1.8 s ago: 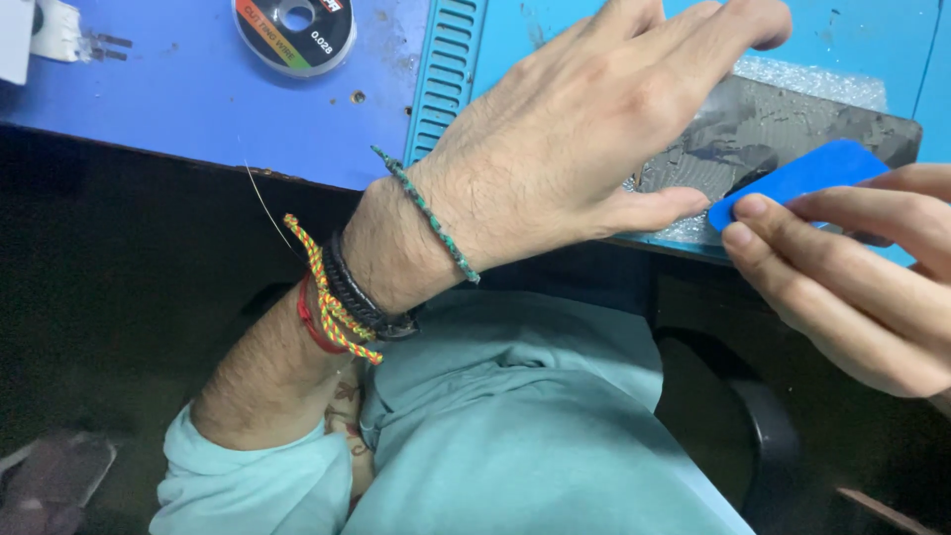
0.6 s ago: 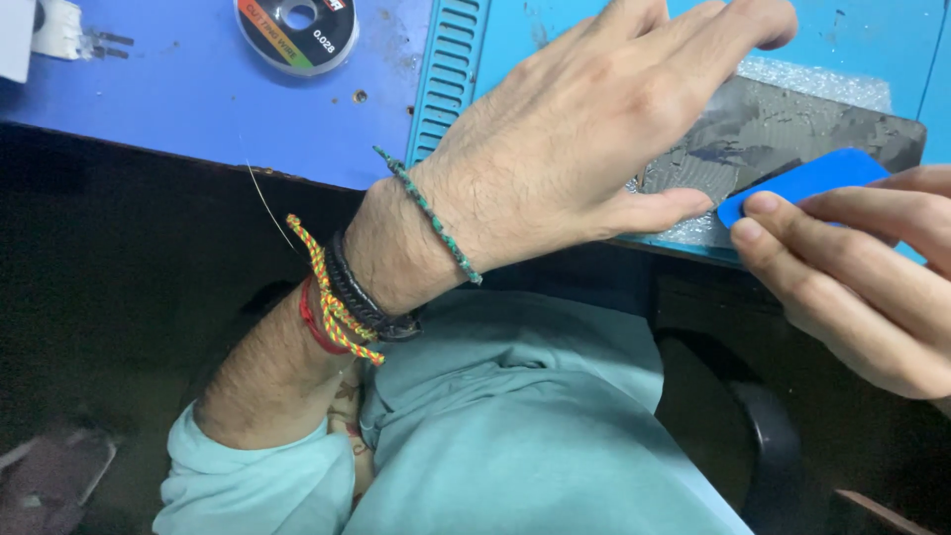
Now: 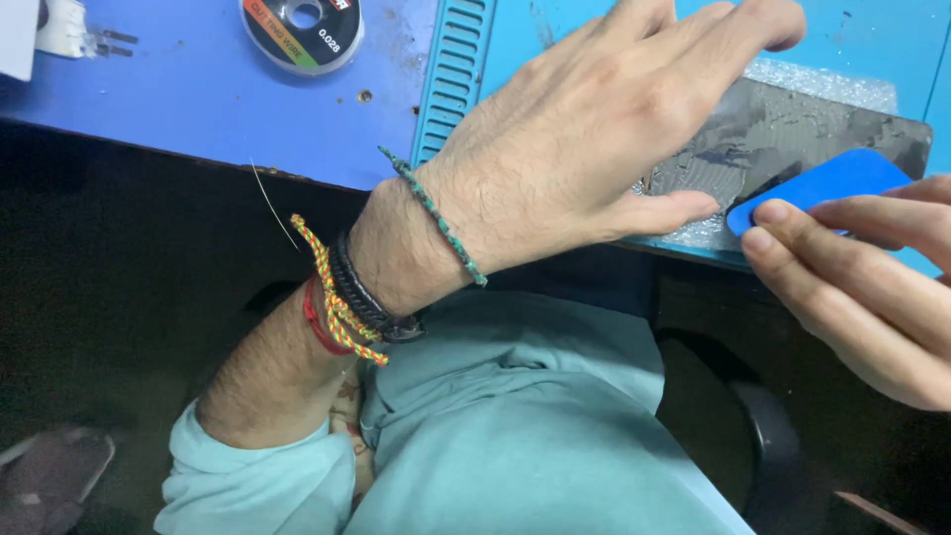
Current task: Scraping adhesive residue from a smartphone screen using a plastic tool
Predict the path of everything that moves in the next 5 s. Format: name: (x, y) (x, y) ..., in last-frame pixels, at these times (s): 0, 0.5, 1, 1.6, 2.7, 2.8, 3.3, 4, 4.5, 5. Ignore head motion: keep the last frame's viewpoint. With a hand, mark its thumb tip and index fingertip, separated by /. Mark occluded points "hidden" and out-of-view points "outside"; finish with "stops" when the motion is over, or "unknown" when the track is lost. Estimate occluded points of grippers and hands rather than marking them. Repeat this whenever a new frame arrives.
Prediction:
left hand: (699, 197)/(777, 51) (704, 208)/(781, 48) stops
right hand: (803, 266)/(751, 234) (789, 272)/(750, 232) (783, 267)/(749, 234) (783, 267)/(745, 231) (786, 284)/(749, 233) (774, 274)/(744, 233) (775, 273)/(742, 234) (771, 281)/(741, 235) (770, 266)/(744, 231) (788, 272)/(755, 223)

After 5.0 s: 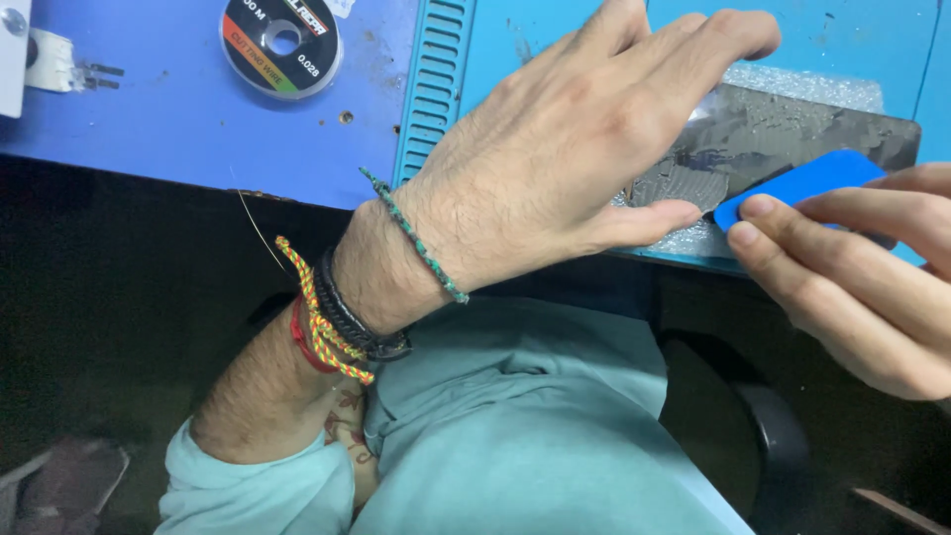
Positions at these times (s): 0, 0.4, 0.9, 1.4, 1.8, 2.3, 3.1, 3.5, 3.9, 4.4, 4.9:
blue plastic scraper card: (801, 189) (805, 185) (805, 179) (808, 176) (803, 180) (815, 185) (807, 185) (810, 185) (827, 181) (806, 183) (806, 173)
left hand: (689, 221)/(750, 60) (693, 221)/(752, 62) (697, 221)/(759, 53) (697, 220)/(759, 58) (699, 222)/(764, 57) (696, 218)/(763, 53) (698, 220)/(767, 49) (695, 219)/(767, 49) (694, 219)/(769, 49) (700, 216)/(762, 58) (702, 214)/(763, 59)
right hand: (773, 275)/(738, 227) (778, 261)/(744, 225) (784, 259)/(745, 223) (804, 255)/(747, 219) (782, 257)/(742, 227) (791, 261)/(747, 228) (778, 262)/(740, 231) (787, 265)/(744, 233) (837, 236)/(759, 220) (790, 256)/(743, 227) (764, 253)/(733, 222)

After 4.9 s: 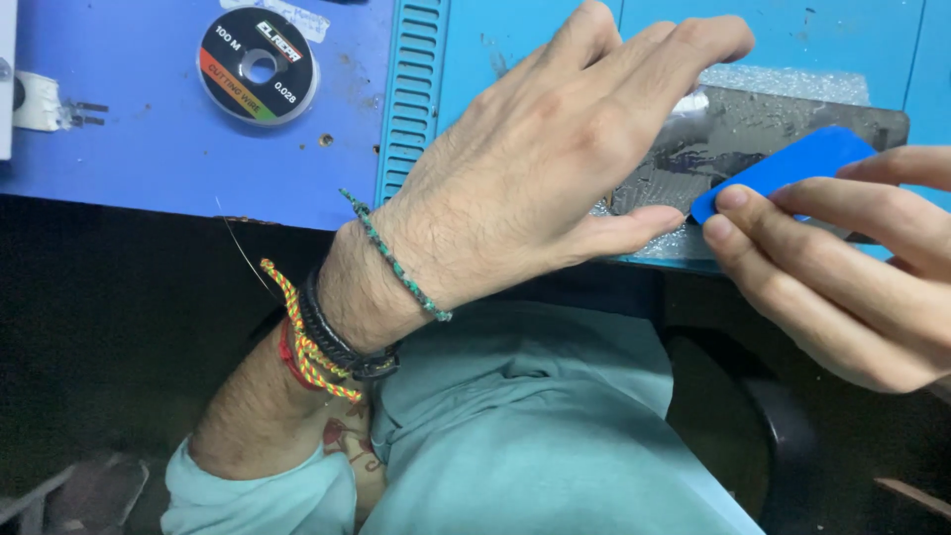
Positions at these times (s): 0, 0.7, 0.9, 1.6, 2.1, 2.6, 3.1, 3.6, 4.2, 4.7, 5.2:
blue plastic scraper card: (785, 172) (780, 176) (795, 181) (815, 174) (810, 176) (800, 181) (783, 180) (784, 180) (790, 173) (789, 169) (796, 176)
right hand: (747, 254)/(715, 223) (754, 255)/(716, 228) (770, 266)/(732, 229) (804, 265)/(741, 224) (817, 251)/(739, 223) (793, 258)/(735, 225) (768, 263)/(721, 225) (776, 257)/(725, 226) (798, 236)/(734, 212) (775, 241)/(727, 217) (782, 245)/(730, 219)

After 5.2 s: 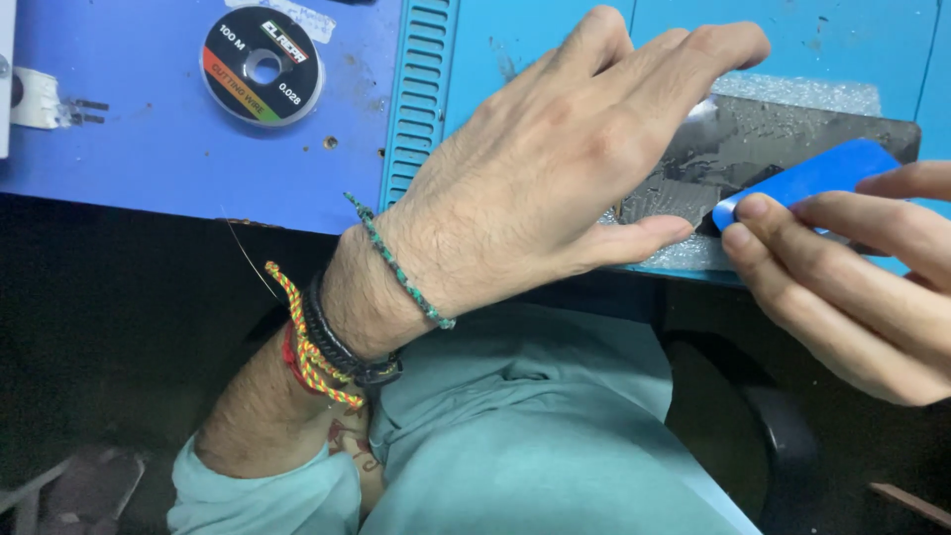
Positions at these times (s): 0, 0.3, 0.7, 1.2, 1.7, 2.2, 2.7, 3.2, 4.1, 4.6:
blue plastic scraper card: (807, 183) (803, 180) (799, 174) (808, 178) (811, 173) (808, 166) (811, 161) (813, 172) (812, 167) (829, 168)
left hand: (684, 229)/(743, 67) (680, 231)/(740, 65) (683, 234)/(741, 69) (681, 233)/(743, 56) (685, 230)/(741, 60) (682, 229)/(742, 53) (680, 234)/(742, 49) (677, 230)/(739, 37) (674, 240)/(736, 50) (671, 251)/(732, 45)
right hand: (790, 252)/(739, 225) (789, 256)/(734, 227) (784, 263)/(736, 225) (802, 240)/(740, 216) (817, 233)/(742, 212) (819, 221)/(739, 202) (847, 195)/(748, 182) (699, 77)/(651, 77) (822, 200)/(740, 207) unknown

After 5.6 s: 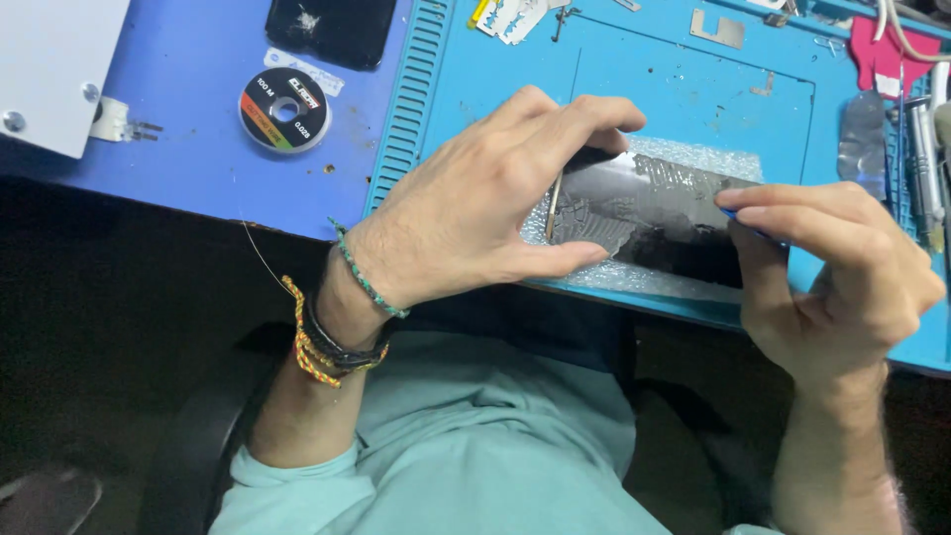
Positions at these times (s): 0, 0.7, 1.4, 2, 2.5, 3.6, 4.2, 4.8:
blue plastic scraper card: (734, 214) (688, 245) (679, 240) (696, 241) stops
right hand: (747, 214)/(752, 217) (681, 257)/(661, 242) (664, 267)/(638, 240) (682, 286)/(646, 244) (677, 275)/(645, 243) (686, 297)/(642, 247) (688, 286)/(644, 248) (685, 298)/(646, 245)

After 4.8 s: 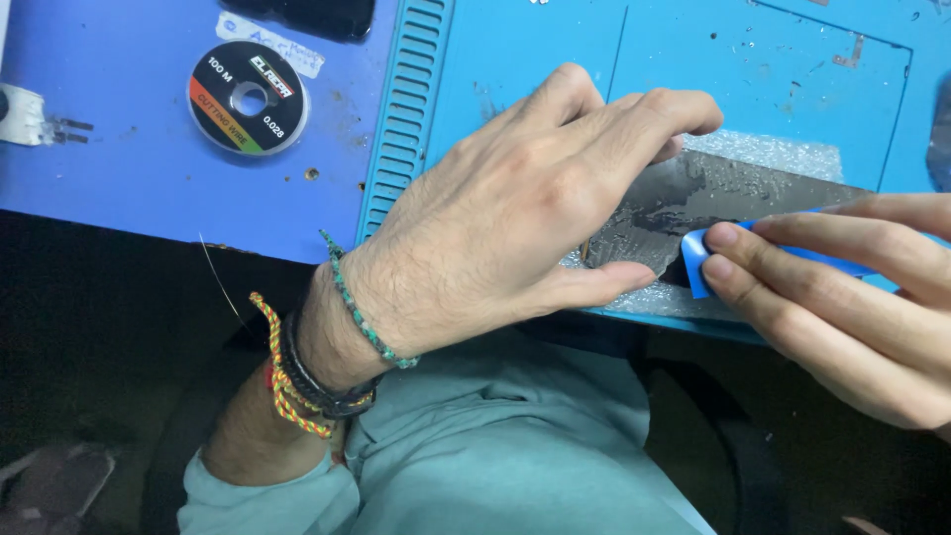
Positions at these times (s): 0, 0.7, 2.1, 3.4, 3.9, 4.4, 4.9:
blue plastic scraper card: (771, 259) (770, 258) (751, 265) (764, 276) stops
left hand: (641, 286)/(699, 129) (643, 291)/(698, 135) (643, 282)/(699, 140) (646, 290)/(698, 145) stops
right hand: (757, 332)/(708, 264) (767, 297)/(713, 263) (741, 317)/(694, 269) (750, 322)/(705, 279) (754, 327)/(704, 281) (749, 315)/(704, 277) (752, 310)/(704, 274)

